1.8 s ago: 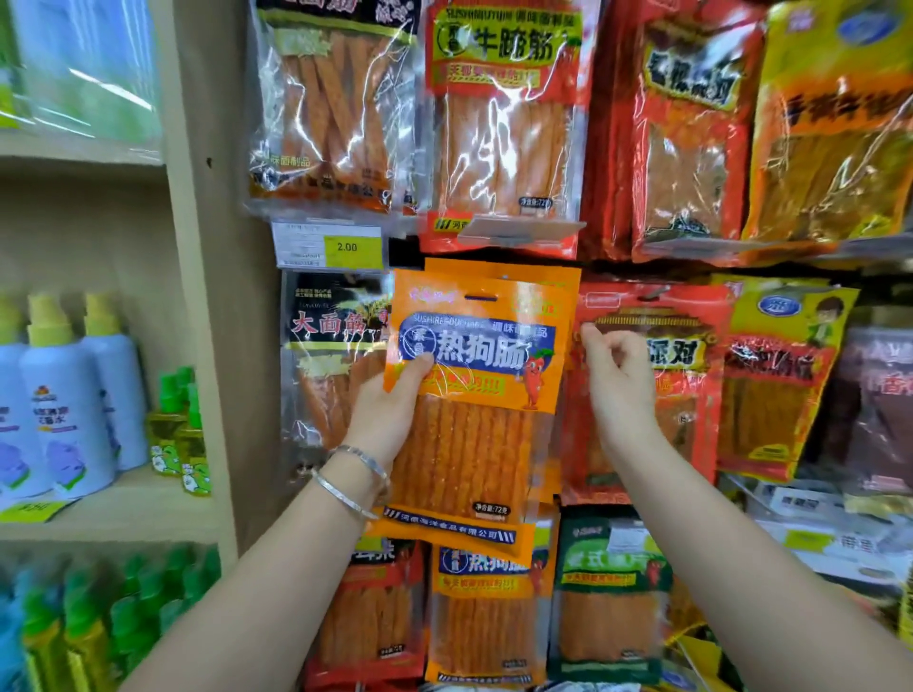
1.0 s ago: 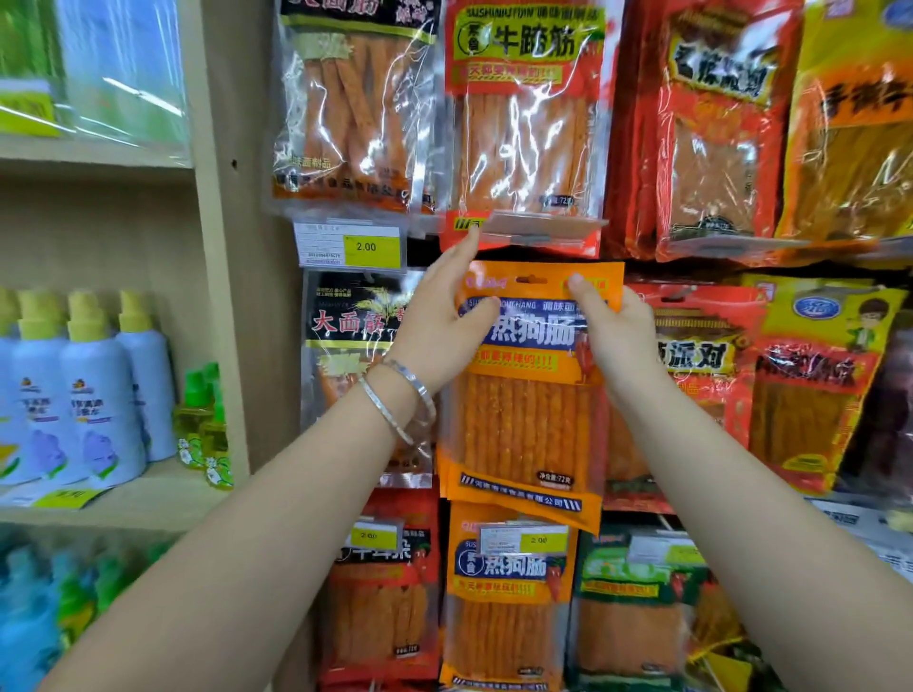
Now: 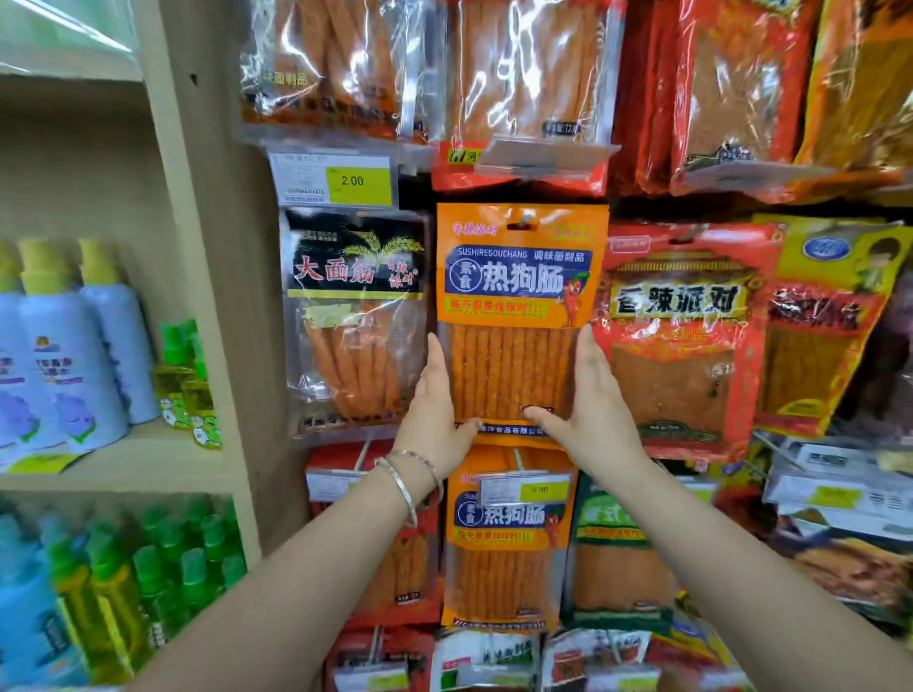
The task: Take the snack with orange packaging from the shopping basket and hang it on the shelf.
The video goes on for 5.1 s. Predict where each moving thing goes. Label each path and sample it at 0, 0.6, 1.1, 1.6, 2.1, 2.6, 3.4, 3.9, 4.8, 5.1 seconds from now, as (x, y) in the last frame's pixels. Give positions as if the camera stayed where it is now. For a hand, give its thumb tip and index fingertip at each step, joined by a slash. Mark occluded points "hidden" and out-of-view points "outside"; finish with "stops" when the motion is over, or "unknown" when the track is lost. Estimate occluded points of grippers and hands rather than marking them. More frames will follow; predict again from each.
yellow snack packet with cartoon figure: (820, 325) (820, 325) (820, 325) (820, 325) (820, 325) (820, 325) (820, 325) (815, 325) (848, 346) (844, 331)
left hand: (480, 413)/(425, 327) (484, 412)/(452, 326) (582, 419)/(591, 366) (606, 368)/(581, 320) (621, 343)/(564, 304) (611, 353)/(573, 309) (669, 388)/(655, 353) (806, 355)/(806, 309) (771, 339)/(749, 306) (755, 345)/(759, 327)
right hand: (523, 403)/(590, 318) (531, 405)/(582, 339) (699, 368)/(741, 329) (734, 263)/(737, 278) (759, 257)/(749, 254) (725, 320)/(771, 276) (740, 391)/(766, 347) (853, 323)/(866, 305) (887, 295)/(882, 291) (868, 334)/outside

